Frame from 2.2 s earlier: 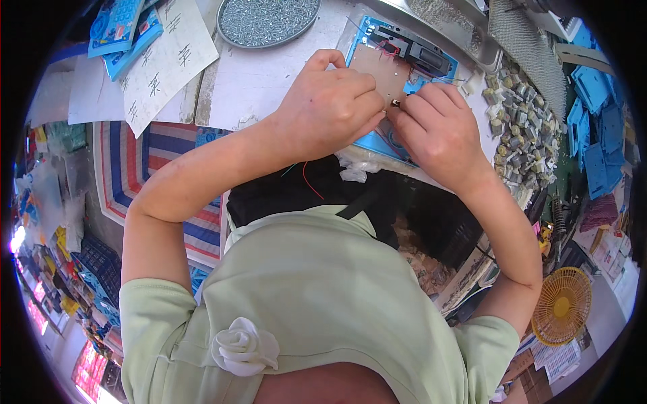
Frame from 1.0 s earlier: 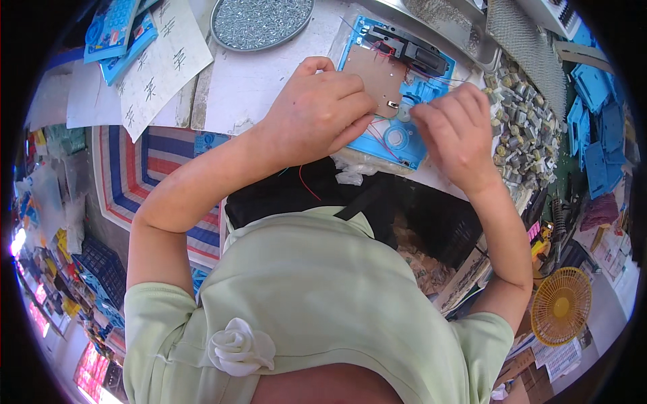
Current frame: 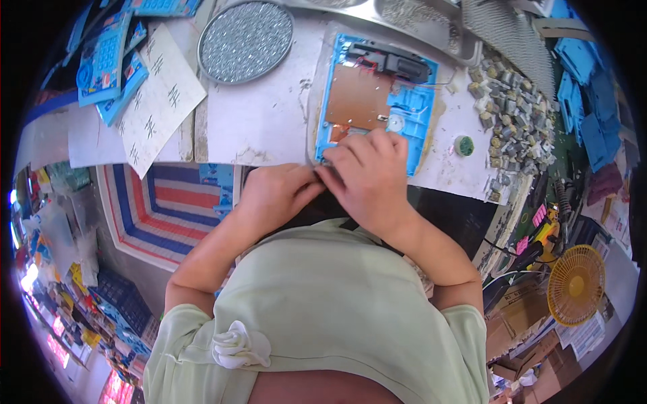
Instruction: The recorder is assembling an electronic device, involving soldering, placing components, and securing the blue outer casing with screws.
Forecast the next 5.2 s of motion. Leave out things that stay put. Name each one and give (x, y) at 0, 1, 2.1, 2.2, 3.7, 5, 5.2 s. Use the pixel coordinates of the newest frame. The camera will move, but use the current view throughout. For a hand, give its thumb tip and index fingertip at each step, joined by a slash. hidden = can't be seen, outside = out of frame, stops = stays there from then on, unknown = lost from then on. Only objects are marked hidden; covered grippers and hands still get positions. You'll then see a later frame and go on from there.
white plastic plunger piece: hidden hidden hidden hidden (509, 129) (467, 123) (452, 142)
small metal coil spring: hidden hidden hidden hidden hidden (458, 79) (440, 93)
left hand: (312, 186)/(311, 177) (312, 174)/(319, 164) (313, 168)/(323, 156) (313, 169)/(323, 157) (383, 155)/(395, 145) (456, 85)/(465, 72) (437, 109)/(444, 92)
right hand: (329, 170)/(330, 156) outside (394, 156)/(396, 140) (393, 157)/(396, 140) (500, 137)/(514, 124) (468, 87)/(456, 100) (454, 104)/(439, 112)

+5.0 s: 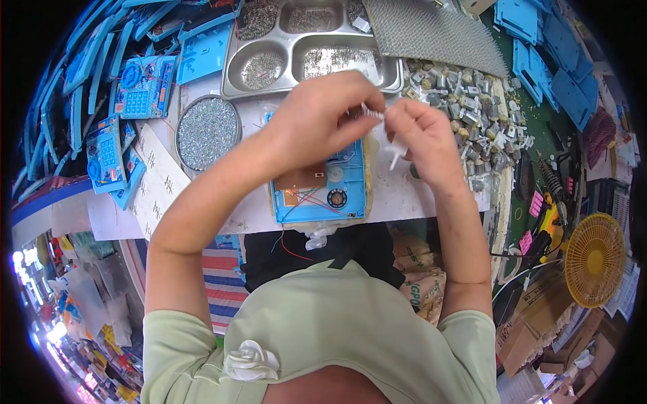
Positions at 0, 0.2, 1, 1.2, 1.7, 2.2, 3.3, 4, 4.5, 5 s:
white plastic plunger piece: (397, 151) (383, 176) (397, 184) (400, 186) (387, 181) (354, 90) (397, 147) (402, 225) (408, 201) (337, 176)
small metal coil spring: (373, 114) (358, 136) (374, 152) (380, 150) (370, 148) hidden (351, 168) hidden hidden hidden
left hand: (372, 121)/(374, 105) (359, 151)/(360, 134) (363, 143)/(370, 155) (370, 146)/(376, 144) (352, 129)/(355, 147) (320, 88)/(319, 78) (341, 178)/(331, 174) (343, 176)/(345, 156) (347, 168)/(348, 163) (320, 161)/(315, 157)
right hand: (386, 117)/(383, 133) (371, 141)/(367, 152) (379, 163)/(379, 149) (391, 154)/(389, 151) (373, 156)/(378, 145) (337, 63)/(347, 64) (359, 131)/(362, 123) (401, 240)/(389, 216) (411, 213)/(410, 191) (366, 182)/(356, 169)

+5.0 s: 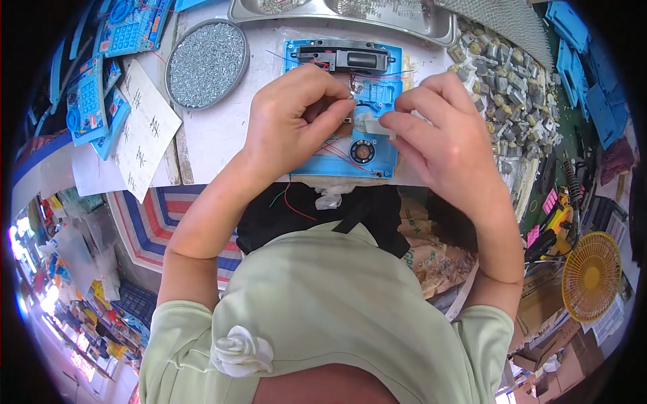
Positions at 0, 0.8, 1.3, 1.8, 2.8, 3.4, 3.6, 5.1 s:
small silver motor: hidden hidden (470, 79) (423, 180) (443, 213) (470, 229) (460, 233) (464, 136)
left hand: (348, 104)/(344, 98) (350, 105)/(344, 101) (344, 106)/(339, 102) (406, 186)/(382, 168) (408, 19)/(409, 14) (453, 124)/(463, 112) outside (379, 184)/(386, 177)
right hand: (400, 138)/(394, 121) (390, 140)/(382, 125) (467, 85)/(471, 72) (402, 192)/(413, 157) (442, 237)/(438, 189) (467, 251)/(473, 208) (459, 252)/(464, 209) (460, 148)/(464, 119)

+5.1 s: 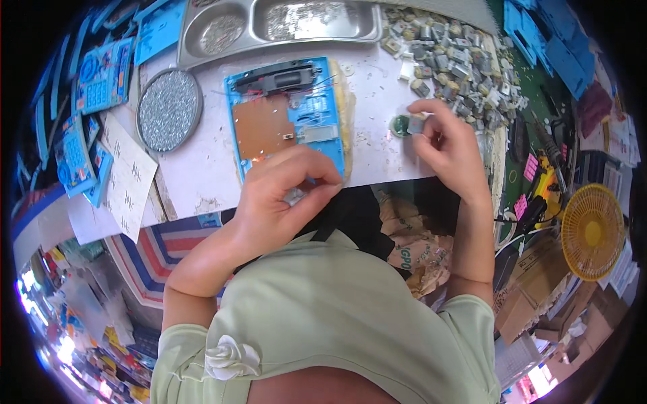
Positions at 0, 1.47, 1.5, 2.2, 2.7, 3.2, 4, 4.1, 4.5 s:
small silver motor: (416, 124) (339, 183) (339, 184) (398, 125) (364, 91) (324, 104) stops
left hand: (330, 188)/(334, 180) (319, 188)/(315, 182) (320, 189)/(315, 183) (308, 108)/(309, 81) (272, 133)/(278, 121) (274, 149)/(276, 134) (280, 158)/(281, 136) (276, 157)/(279, 135) (281, 118)/(283, 85)
right hand: (414, 137)/(411, 107) (343, 195)/(345, 180) (342, 196)/(345, 181) (396, 140)/(406, 120) (365, 111)/(368, 86) (339, 110)/(333, 92) (318, 107)/(300, 90) (298, 110)/(286, 101) (318, 107)/(318, 95)

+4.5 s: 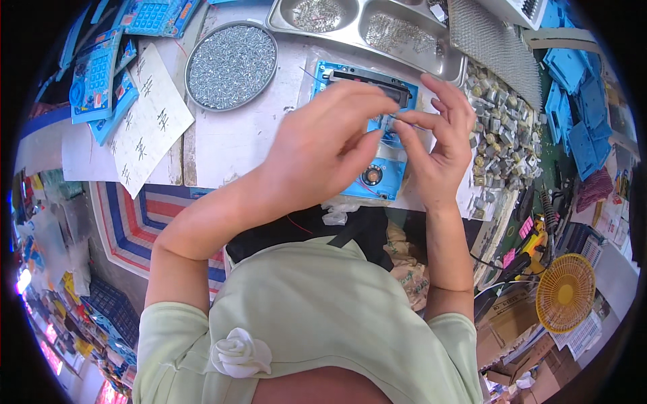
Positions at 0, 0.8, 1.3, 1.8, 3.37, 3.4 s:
black-handled soldering iron: (554, 216) (554, 216) (551, 228) (536, 258) (458, 186) (457, 186)
left hand: (369, 127)/(390, 101) (377, 118)/(382, 112) (383, 124)/(389, 118) (382, 119)/(383, 112) stops
right hand: (393, 128)/(399, 118) (459, 169)/(470, 163) (553, 244)/(556, 236) (542, 273)/(536, 267) (450, 200)/(453, 182) (450, 199)/(453, 182)

